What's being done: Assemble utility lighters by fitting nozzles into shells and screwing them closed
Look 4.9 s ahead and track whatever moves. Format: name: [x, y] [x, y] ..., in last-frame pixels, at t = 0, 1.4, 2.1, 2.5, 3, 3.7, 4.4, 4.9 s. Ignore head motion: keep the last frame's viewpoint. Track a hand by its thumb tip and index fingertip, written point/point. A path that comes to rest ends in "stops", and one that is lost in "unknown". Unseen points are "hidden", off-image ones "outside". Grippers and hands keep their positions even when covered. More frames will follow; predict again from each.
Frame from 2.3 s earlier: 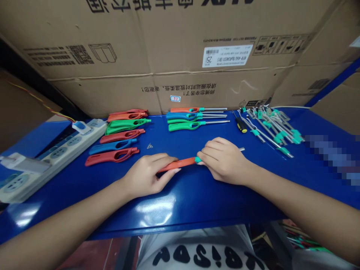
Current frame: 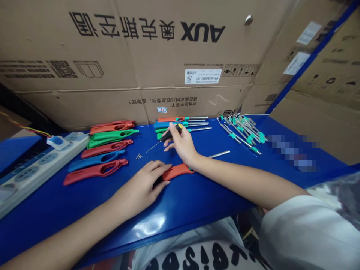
black and yellow screwdriver: [163, 139] [157, 142] [184, 146] [183, 147] [185, 146] [185, 147] [186, 144] [183, 147]
small screw: hidden [139, 155] [167, 166] [167, 168] [165, 168] [165, 167] [164, 167] [168, 168]
left hand: [168, 179]/[174, 168] [171, 179]/[178, 169] [172, 171]/[173, 161] [168, 169]/[169, 171] [169, 169]/[167, 171] [169, 168]/[166, 171] [172, 171]/[171, 163] [171, 171]/[172, 170]
right hand: [168, 122]/[169, 130] [157, 137]/[160, 137] [190, 131]/[191, 137] [189, 132]/[191, 138] [193, 129]/[194, 137] [195, 131]/[196, 138] [192, 137]/[199, 120] [185, 150]/[195, 115]

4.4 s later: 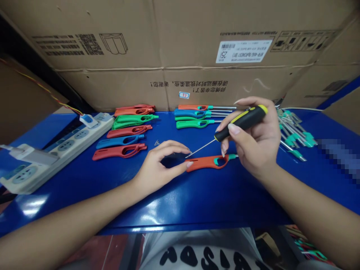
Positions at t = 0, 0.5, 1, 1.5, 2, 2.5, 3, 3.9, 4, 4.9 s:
black and yellow screwdriver: [218, 137] [215, 140] [206, 142] [202, 146] [200, 147] [191, 143] [192, 141] [198, 145] [198, 146] [193, 144]
small screw: [186, 158] [189, 160] [190, 165] [188, 165] [189, 165] [190, 167] [190, 167] [191, 168] stops
left hand: [192, 163]/[192, 155] [190, 163]/[192, 162] [196, 175]/[198, 157] [193, 172]/[198, 159] [194, 173]/[199, 162] [195, 176]/[195, 168] [195, 176]/[194, 169] [196, 176]/[195, 168] [197, 176]/[195, 169] [196, 177]/[202, 164]
right hand: [228, 128]/[240, 106] [215, 144]/[237, 98] [201, 146]/[210, 110] [197, 152]/[206, 119] [194, 154]/[200, 124] [190, 149]/[177, 119] [188, 147]/[176, 117] [189, 142]/[186, 125] [191, 142]/[186, 127] [195, 133]/[175, 120]

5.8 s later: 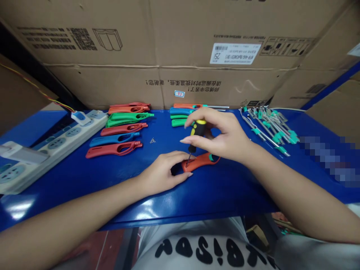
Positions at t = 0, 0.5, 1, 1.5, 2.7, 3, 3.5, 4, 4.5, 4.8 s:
orange utility lighter: [206, 159] [205, 160] [205, 159] [204, 160] [204, 160] [203, 161] [201, 162] [189, 167] [200, 159] [192, 165]
black and yellow screwdriver: [194, 142] [194, 145] [190, 144] [188, 145] [188, 145] [187, 145] [182, 152] [198, 151] [192, 146] [201, 144]
left hand: [192, 173]/[197, 161] [192, 173]/[196, 162] [192, 173]/[196, 162] [192, 174]/[195, 163] [192, 173]/[196, 162] [191, 172]/[194, 165] [189, 170]/[190, 169] stops
right hand: [184, 143]/[185, 130] [183, 141]/[181, 123] [195, 133]/[172, 120] [186, 141]/[172, 125] [191, 135]/[174, 125] [194, 136]/[173, 125] [177, 154]/[168, 144] [180, 147]/[178, 133] [184, 149]/[170, 138] [175, 148]/[181, 136]

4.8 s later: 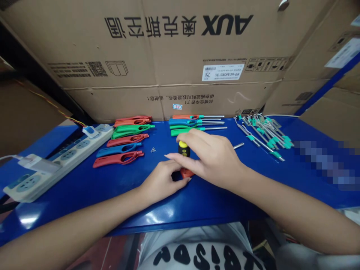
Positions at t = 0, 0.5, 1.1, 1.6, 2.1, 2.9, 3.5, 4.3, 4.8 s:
orange utility lighter: [190, 172] [192, 170] [202, 165] [194, 129] stops
black and yellow screwdriver: [184, 151] [188, 148] [258, 114] [246, 121] [240, 129] [237, 130] stops
green lighter shell half: [134, 127] [134, 127] [134, 127] [134, 127] [134, 127] [143, 126] [187, 133] [192, 144] [194, 148]
green lighter shell half: [134, 130] [134, 130] [134, 130] [134, 130] [134, 130] [143, 127] [188, 136] [193, 146] [195, 151]
left hand: [187, 177]/[190, 175] [188, 177]/[191, 173] [178, 167]/[188, 160] [179, 134]/[180, 127] [178, 132]/[181, 126] [144, 131]/[141, 129] [182, 141]/[178, 141] [181, 158]/[182, 144] [182, 154]/[182, 148]
right hand: [170, 155]/[176, 145] [168, 162]/[189, 150] [242, 115]/[249, 115] [240, 126]/[245, 123] [233, 133]/[238, 133] [230, 127]/[232, 124] [204, 156]/[197, 140] [210, 143]/[212, 143] [211, 149]/[213, 149]

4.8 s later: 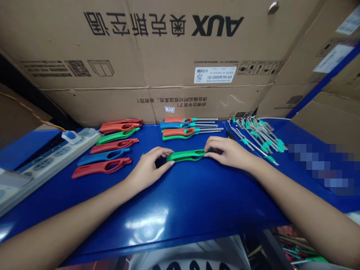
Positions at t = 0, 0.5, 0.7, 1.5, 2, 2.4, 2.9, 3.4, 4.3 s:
green lighter shell half: [186, 158] [194, 167] [191, 174] [194, 172] [186, 170] [175, 167] [174, 168] [170, 173] [171, 171]
metal nozzle with wires: hidden hidden hidden [246, 137] [243, 128] [225, 141] [216, 153] [201, 170] [202, 167]
left hand: [173, 161]/[174, 154] [174, 162]/[174, 151] [174, 163]/[174, 152] [181, 178]/[186, 170] [174, 174]/[177, 170] [165, 174]/[167, 170] [172, 176]/[172, 165] [182, 176]/[187, 167] [183, 173]/[186, 165]
right hand: [205, 155]/[207, 155] [206, 159]/[211, 160] [206, 169]/[214, 169] [237, 136]/[241, 137] [236, 126]/[237, 127] [216, 144]/[218, 142] [206, 157]/[208, 155] [193, 175]/[194, 175] [192, 170]/[193, 172]

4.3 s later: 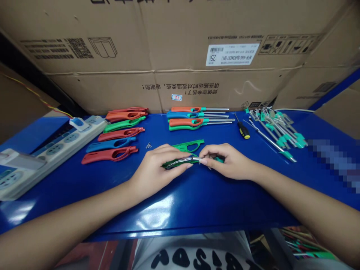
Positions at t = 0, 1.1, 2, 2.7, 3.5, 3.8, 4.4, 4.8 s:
metal nozzle with wires: [210, 160] [213, 154] [217, 153] [214, 155] [209, 157] [208, 157] [208, 158] [209, 156]
left hand: [190, 165]/[194, 157] [190, 169]/[191, 147] [180, 153]/[183, 149] [180, 153]/[179, 154] [185, 156]/[184, 163] [185, 156]/[184, 161] [182, 155]/[182, 158] [180, 153]/[181, 156]
right hand: [200, 162]/[200, 164] [205, 154]/[207, 160] [208, 158]/[209, 154] [207, 159]/[204, 155] [201, 162]/[199, 161] [202, 162]/[199, 161] [205, 171]/[199, 163] [207, 158]/[206, 158]

